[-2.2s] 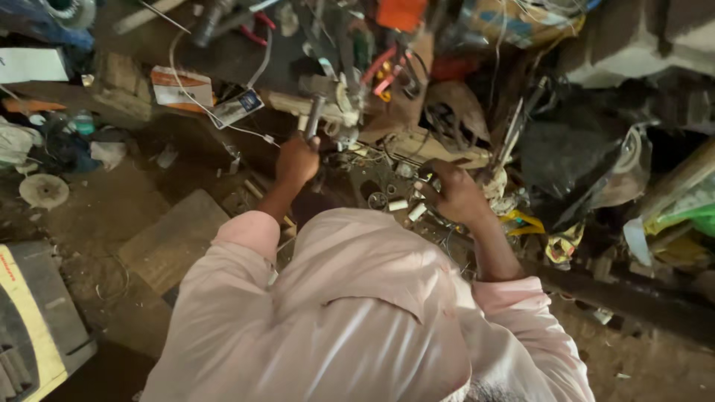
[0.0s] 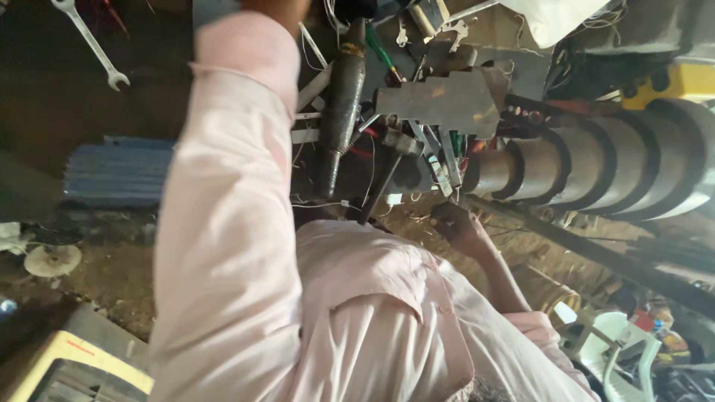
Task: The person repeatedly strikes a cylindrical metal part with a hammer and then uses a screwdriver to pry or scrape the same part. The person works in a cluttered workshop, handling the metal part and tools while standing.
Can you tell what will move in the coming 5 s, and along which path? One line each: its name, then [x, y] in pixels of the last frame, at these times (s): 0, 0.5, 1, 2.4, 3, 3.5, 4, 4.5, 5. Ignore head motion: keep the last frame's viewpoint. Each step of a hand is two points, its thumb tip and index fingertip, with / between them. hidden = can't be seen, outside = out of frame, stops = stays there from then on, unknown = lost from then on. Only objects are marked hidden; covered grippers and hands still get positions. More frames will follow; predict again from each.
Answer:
T-shaped driver with teal handle: hidden hidden hidden [578, 346] outside [668, 367] [687, 379] [671, 366] [698, 389]
right hand: [434, 222]/[435, 214] [436, 225]/[438, 213] [435, 230]/[439, 225] [590, 377]/[624, 378] outside [647, 374]/[677, 388] [682, 397]/outside outside outside

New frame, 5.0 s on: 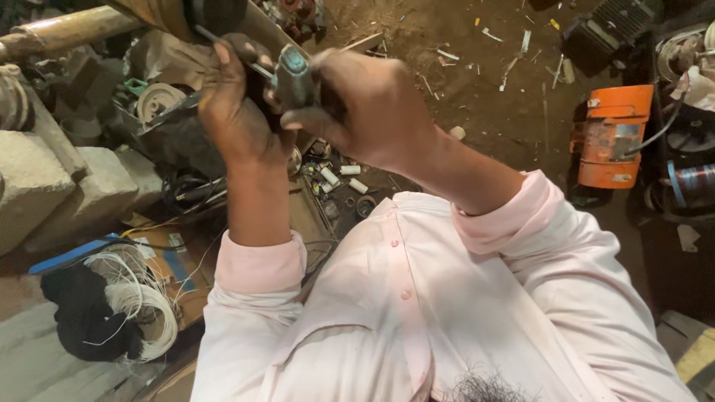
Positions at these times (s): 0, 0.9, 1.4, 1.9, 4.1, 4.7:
T-shaped driver with teal handle: [285, 80] [287, 73] [304, 81] [307, 73] [305, 85] [301, 87]
left hand: [215, 47]/[246, 54] [225, 27]/[256, 34] [245, 25]/[262, 32] [251, 23]/[261, 35] [229, 57]/[237, 23] [224, 64]/[232, 40]
right hand: [295, 122]/[307, 77] [300, 90]/[309, 77] [319, 102]/[315, 78] [315, 131]/[304, 96] [322, 57]/[320, 97] [318, 83]/[327, 92]

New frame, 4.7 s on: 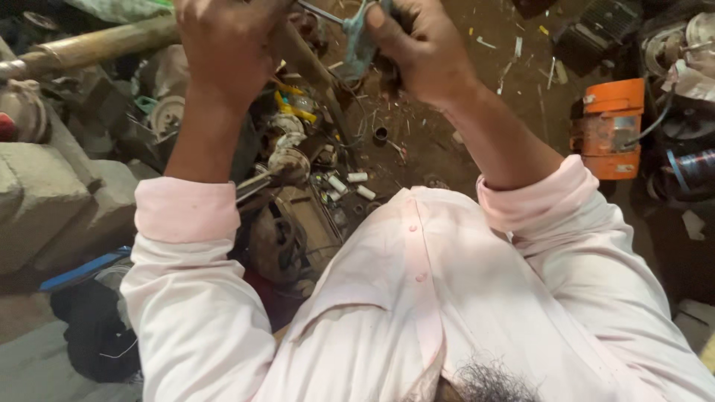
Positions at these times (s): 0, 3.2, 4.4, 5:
T-shaped driver with teal handle: [352, 31] outside outside outside
right hand: [371, 21]/[372, 39] outside outside outside

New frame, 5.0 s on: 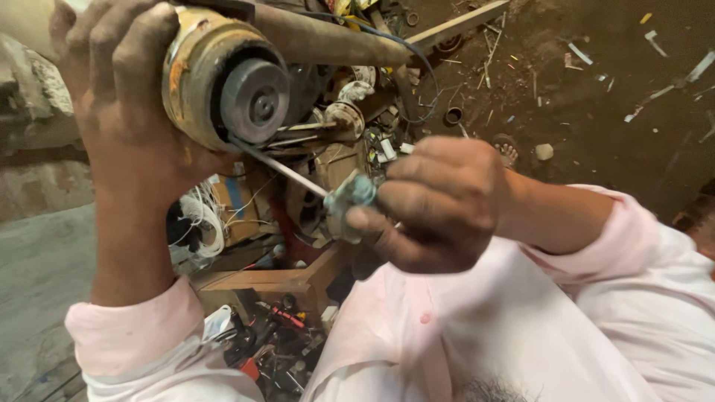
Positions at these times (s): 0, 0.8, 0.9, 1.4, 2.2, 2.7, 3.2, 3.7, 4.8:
T-shaped driver with teal handle: [335, 199] [339, 197] [332, 197] [332, 196] [326, 220] [338, 197] [340, 205] [349, 210] [343, 123]
left hand: [234, 115]/[165, 25] [251, 121]/[160, 34] [245, 118]/[158, 35] [269, 146]/[264, 130] [291, 164]/[280, 154] [274, 162]/[305, 161] [267, 158]/[300, 159] [244, 163]/[284, 152] [223, 140]/[175, 31]
right hand: [369, 220]/[365, 213] [364, 206]/[364, 203] [346, 217]/[377, 188] [356, 223]/[379, 197] [327, 237]/[332, 216] [363, 233]/[330, 233] [338, 266]/[370, 192] [374, 233]/[335, 218] [362, 115]/[338, 109]

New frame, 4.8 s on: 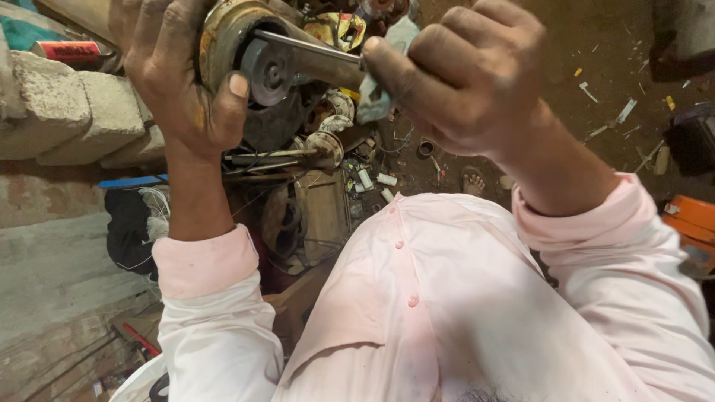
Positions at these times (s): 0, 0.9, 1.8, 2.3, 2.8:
T-shaped driver with teal handle: [366, 63] [396, 64] [433, 42] [417, 48] [415, 49]
left hand: [248, 81]/outside [314, 44]/[319, 23] [377, 43]/[379, 3] [378, 76]/[411, 36] [346, 31]/[371, 31]
right hand: [383, 58]/[364, 46] [447, 72]/[435, 61] [446, 61]/outside [427, 54]/[438, 39] [432, 140]/[432, 131]

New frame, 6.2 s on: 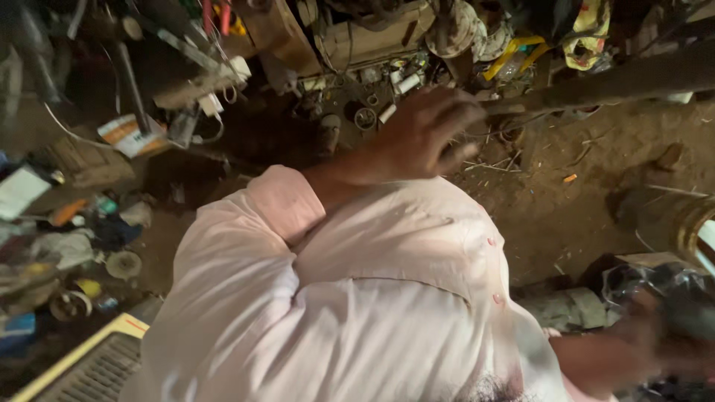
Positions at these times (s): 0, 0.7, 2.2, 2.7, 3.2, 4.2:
left hand: [483, 154]/[489, 114] [199, 32]/[183, 22] [214, 127]/[196, 121] [159, 82]/[124, 72] [134, 77]/[107, 62] unknown
right hand: [616, 257]/[657, 266] [371, 108]/[383, 82] [614, 199]/[654, 190] [490, 153]/[514, 137] [427, 205]/[445, 191] [452, 285]/[460, 279]

